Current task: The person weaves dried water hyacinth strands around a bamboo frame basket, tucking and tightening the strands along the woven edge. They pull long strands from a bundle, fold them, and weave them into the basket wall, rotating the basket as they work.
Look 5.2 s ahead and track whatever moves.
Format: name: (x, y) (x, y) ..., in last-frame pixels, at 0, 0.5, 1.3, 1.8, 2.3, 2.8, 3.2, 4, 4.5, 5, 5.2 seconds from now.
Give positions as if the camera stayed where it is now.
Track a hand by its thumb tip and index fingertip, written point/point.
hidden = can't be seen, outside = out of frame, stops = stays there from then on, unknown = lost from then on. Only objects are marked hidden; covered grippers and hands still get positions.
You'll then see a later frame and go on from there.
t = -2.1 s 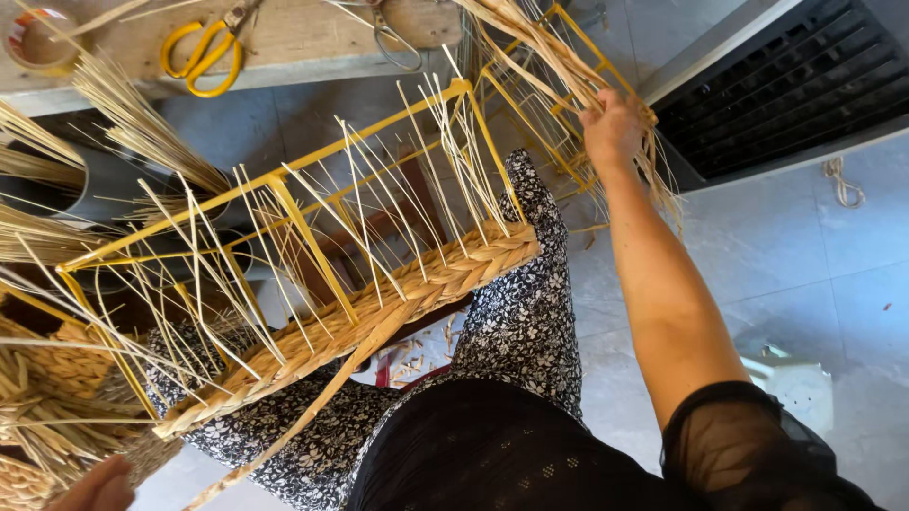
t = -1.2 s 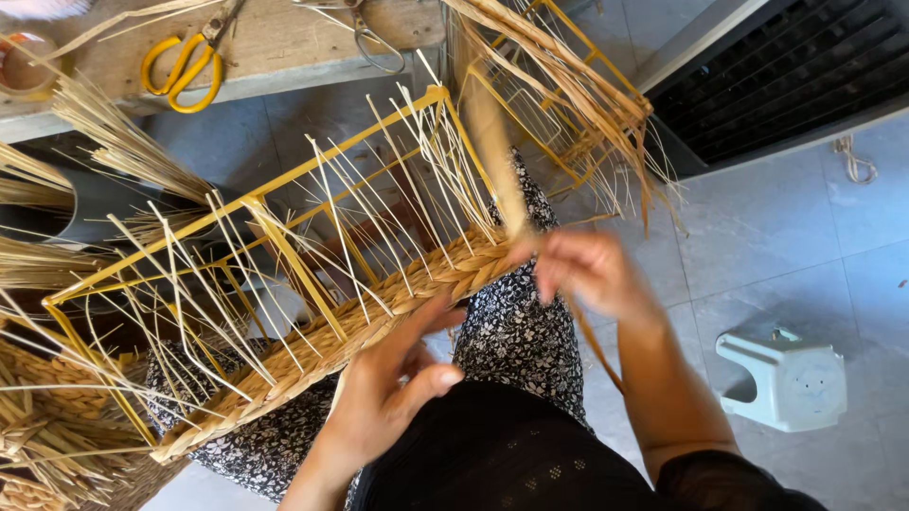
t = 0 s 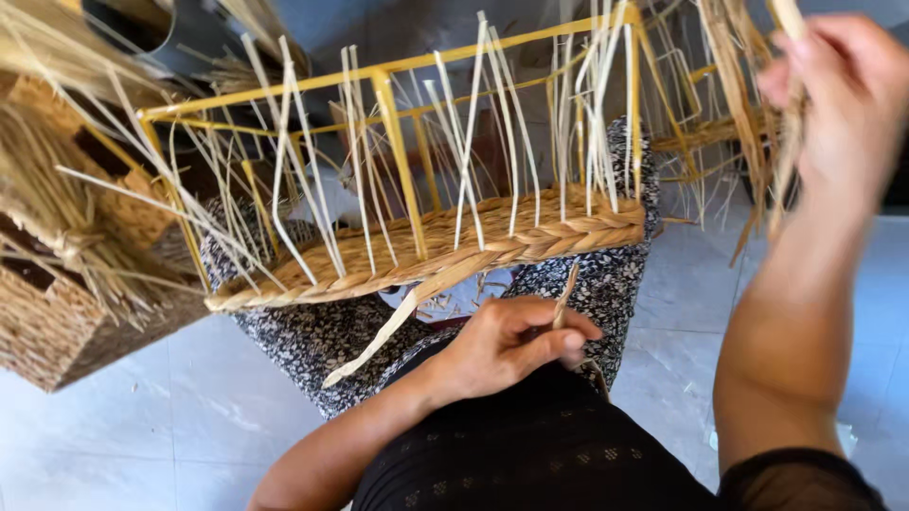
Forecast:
dried water hyacinth strand: (565, 334) (601, 242) (554, 280) (501, 274) (499, 278) (539, 310) (594, 283) (536, 214) (550, 167) (521, 198) (522, 200)
long dried water hyacinth strand: (793, 99) (607, 203) (581, 202) (708, 184) (725, 180) (712, 217) (631, 314) (593, 233) (545, 235) (538, 167) (538, 166)
left hand: (579, 340)/(598, 330) (607, 208)/(644, 195) (566, 250)/(587, 246) (509, 259)/(529, 252) (510, 245)/(521, 246) (548, 311)/(567, 340) (598, 256)/(647, 226) (541, 269)/(553, 179) (505, 232)/(521, 223) (500, 189)/(512, 164) (509, 190)/(509, 167)
right hand: (801, 42)/(790, 38) (616, 319)/(611, 317) (608, 228)/(584, 219) outside outside outside (656, 353)/(639, 359) (707, 225)/(687, 228) (595, 131)/(575, 122) (539, 190)/(541, 141) (537, 181)/(535, 150)

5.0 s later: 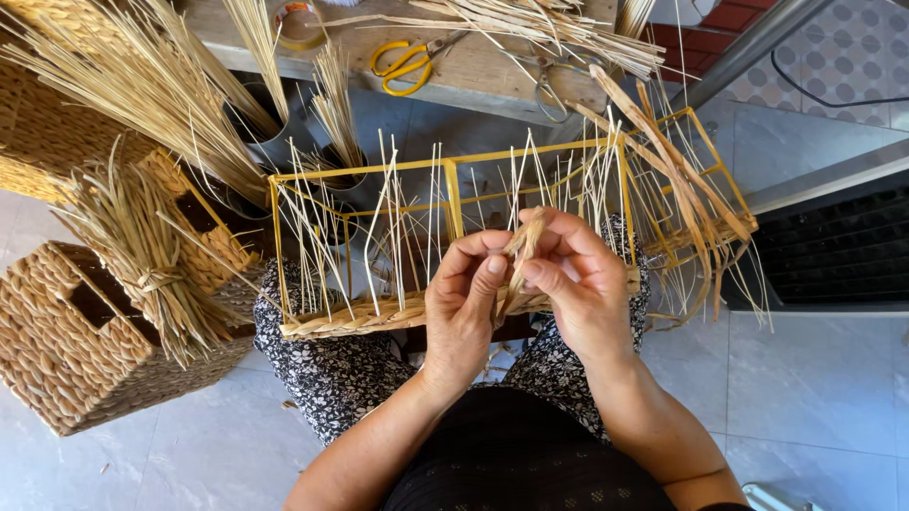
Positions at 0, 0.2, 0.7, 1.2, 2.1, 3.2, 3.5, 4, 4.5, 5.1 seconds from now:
partly woven basket with yellow frame: (454, 241) (454, 241) (454, 241) (454, 241) (461, 263) stops
dried water hyacinth strand: (514, 270) (514, 272) (493, 267) (320, 384) (397, 366) (405, 367) (388, 373) (404, 275) (421, 239) (419, 341)
long dried water hyacinth strand: (528, 244) (529, 244) (498, 247) (245, 377) (352, 376) (360, 379) (344, 383) (362, 287) (388, 198) (369, 342)
left hand: (496, 261)/(507, 241) (504, 261)/(504, 243) (479, 225)/(494, 214) unknown
right hand: (529, 264)/(531, 224) (527, 258)/(526, 233) (505, 274)/(488, 263) (530, 405)/(508, 391) (546, 316)/(552, 310) (524, 283)/(531, 280) (526, 320)/(523, 301) (513, 309)/(519, 301) (511, 303)/(506, 299) (499, 303)/(503, 298)

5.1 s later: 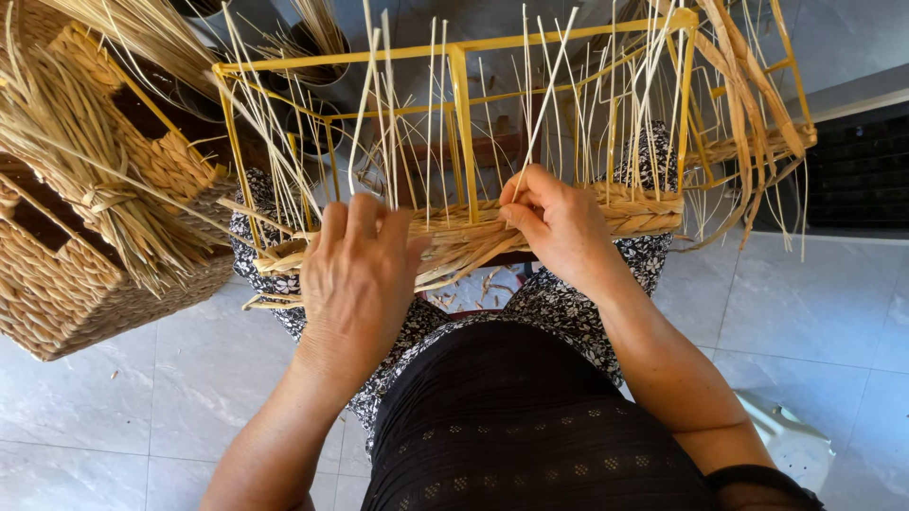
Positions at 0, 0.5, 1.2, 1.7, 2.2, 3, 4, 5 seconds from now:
partly woven basket with yellow frame: (463, 153) (461, 154) (461, 154) (464, 154) (462, 156) (464, 158) (439, 168) (435, 159)
dried water hyacinth strand: (412, 248) (351, 246) (333, 126) (361, 112) (477, 133) (426, 163) (312, 274) hidden
long dried water hyacinth strand: (355, 248) (302, 236) (214, 124) (222, 121) (414, 33) (348, 255) (246, 303) hidden
left hand: (433, 255)/(407, 248) (454, 228)/(437, 234) (446, 250)/(451, 233) (457, 197)/(476, 193) (462, 197)/(478, 185) (389, 254)/(397, 247) (155, 333)/(155, 307) (534, 195)/(531, 160)
right hand: (503, 208)/(508, 203) (487, 238)/(482, 216) (485, 212)/(491, 184) (491, 201)/(507, 182) (479, 215)/(482, 225) (599, 200)/(596, 181) (639, 206)/(628, 195) (554, 172)/(545, 161)

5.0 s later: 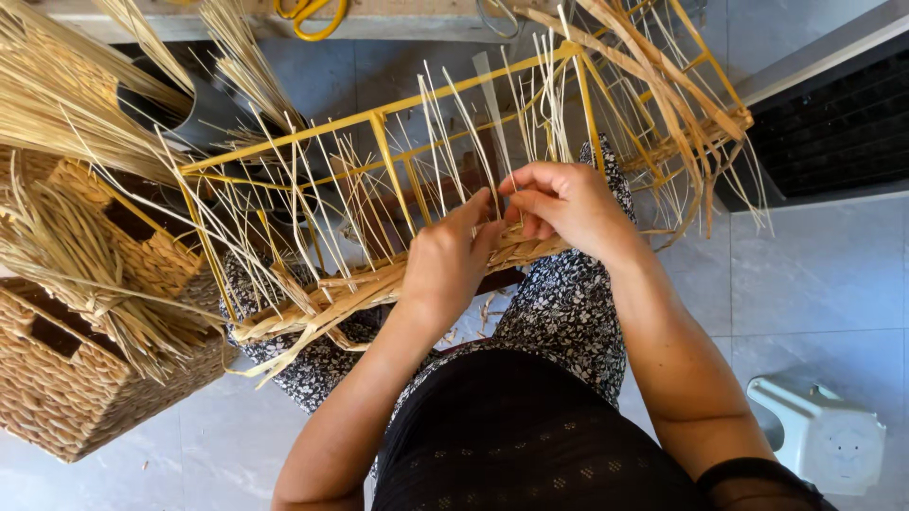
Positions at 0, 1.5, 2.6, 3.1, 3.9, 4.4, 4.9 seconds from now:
partly woven basket with yellow frame: (405, 206) (398, 214) (399, 217) (400, 217) (415, 218) (427, 220) (428, 232)
left hand: (496, 222)/(487, 191) (539, 236)/(544, 214) (535, 249)/(540, 227) (535, 248)/(541, 226) (430, 317)/(410, 319) (437, 337)/(421, 300) (417, 353)/(417, 317)
right hand: (515, 196)/(505, 188) (545, 187)/(556, 159) (562, 126)/(547, 117) (555, 85)/(533, 91) (628, 191)/(618, 183) (502, 307)/(494, 296) (501, 347)/(495, 334)

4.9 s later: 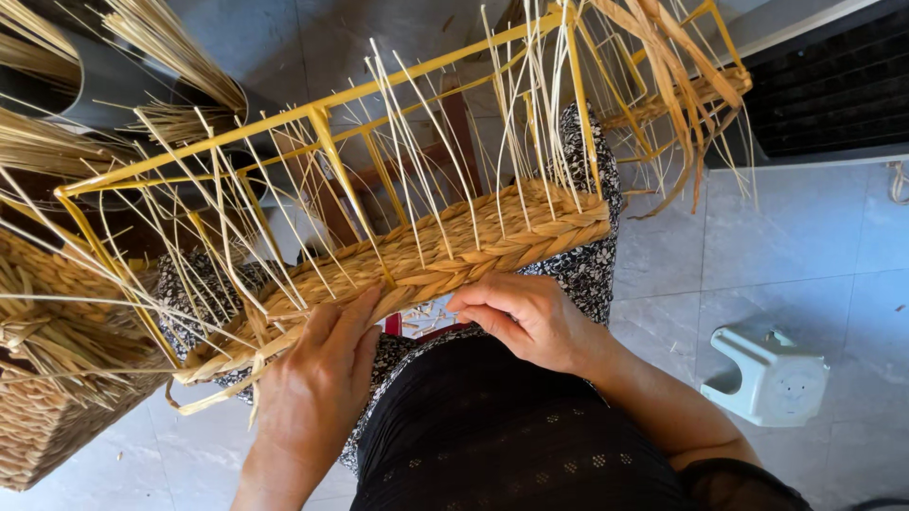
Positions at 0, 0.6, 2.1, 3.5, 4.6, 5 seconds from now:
partly woven basket with yellow frame: (362, 206) (372, 217) (372, 217) (420, 168) stops
left hand: (373, 329)/(369, 291) (357, 424)/(363, 394) (273, 430)/(261, 412) (419, 231)/(419, 231) (403, 283)/(405, 264) (393, 287)/(395, 262)
right hand: (464, 316)/(457, 303) (650, 152)/(639, 139) (501, 276)/(489, 254) (445, 218)/(439, 210) (434, 216)/(425, 191) (432, 262)/(408, 234)

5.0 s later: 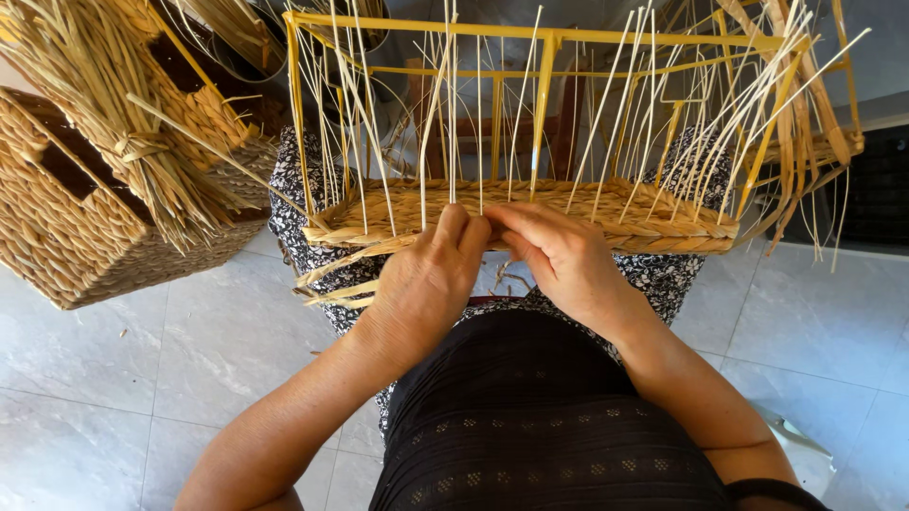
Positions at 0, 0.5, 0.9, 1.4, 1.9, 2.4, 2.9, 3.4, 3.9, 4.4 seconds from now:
partly woven basket with yellow frame: (531, 145) (535, 146) (535, 149) (535, 148) (538, 152) (541, 153) (558, 160) (558, 154) (560, 147) (559, 145)
left hand: (465, 248)/(476, 223) (473, 253)/(454, 222) (474, 198)/(478, 223) (409, 192)/(457, 192) (464, 231)/(458, 218) (284, 217)/(266, 199) (351, 240)/(356, 210) (507, 312)/(508, 231) (464, 254)/(476, 226) (420, 238)/(412, 217)
right hand: (507, 237)/(495, 203) (487, 221)/(492, 206) (500, 213)/(503, 201) (494, 209)/(485, 193) (480, 231)/(478, 217) (716, 166)/(721, 150) (784, 168)/(778, 147) (779, 161)/(767, 140) (802, 175)/(812, 153) (490, 238)/(491, 218)

